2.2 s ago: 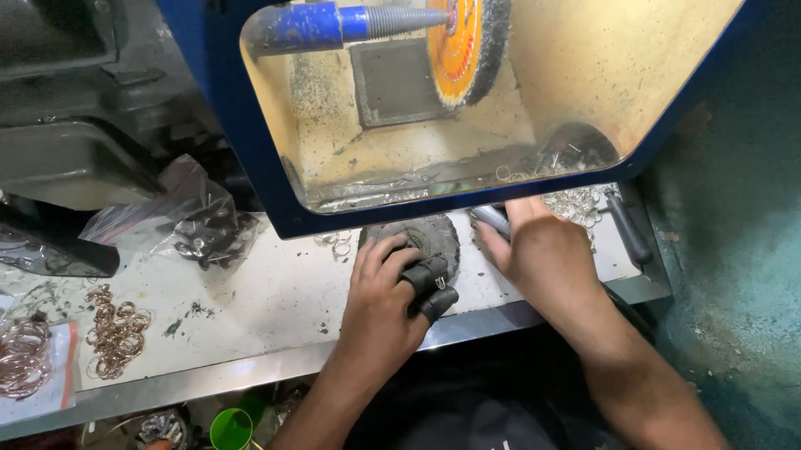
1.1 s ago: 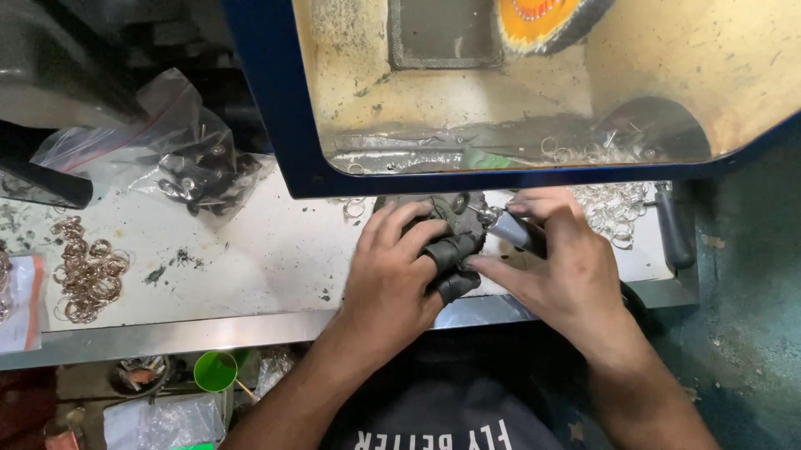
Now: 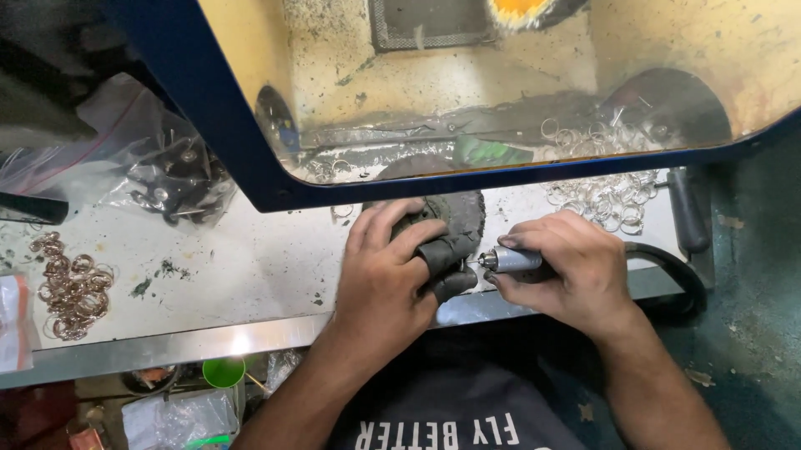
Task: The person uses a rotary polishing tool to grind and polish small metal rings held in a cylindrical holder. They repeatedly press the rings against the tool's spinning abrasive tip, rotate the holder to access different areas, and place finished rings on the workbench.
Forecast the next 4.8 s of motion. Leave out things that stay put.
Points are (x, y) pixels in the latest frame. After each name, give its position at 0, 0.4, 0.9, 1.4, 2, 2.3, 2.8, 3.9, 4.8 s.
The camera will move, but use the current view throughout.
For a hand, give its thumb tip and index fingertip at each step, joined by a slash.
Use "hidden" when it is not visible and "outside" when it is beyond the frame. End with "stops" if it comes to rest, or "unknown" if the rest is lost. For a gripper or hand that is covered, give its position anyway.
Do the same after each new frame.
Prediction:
left hand: (472, 278)/(460, 247) (473, 276)/(452, 250) (454, 273)/(444, 259) (442, 270)/(434, 268) (437, 271)/(430, 272) (442, 273)/(447, 253) (455, 275)/(452, 253) (422, 280)/(430, 274) (462, 273)/(457, 251)

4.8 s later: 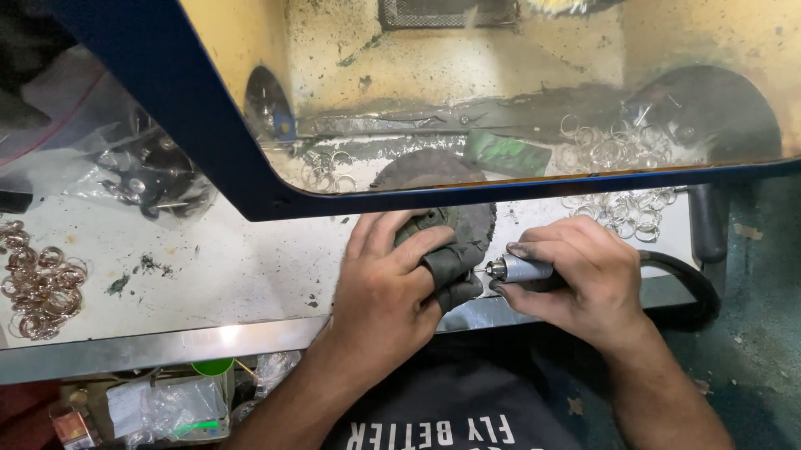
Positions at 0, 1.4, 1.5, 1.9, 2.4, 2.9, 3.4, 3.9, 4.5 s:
left hand: (470, 281)/(466, 256) (472, 284)/(460, 263) (478, 283)/(463, 261) (481, 284)/(454, 262) (477, 286)/(452, 265) (468, 285)/(464, 262) (465, 285)/(445, 277) stops

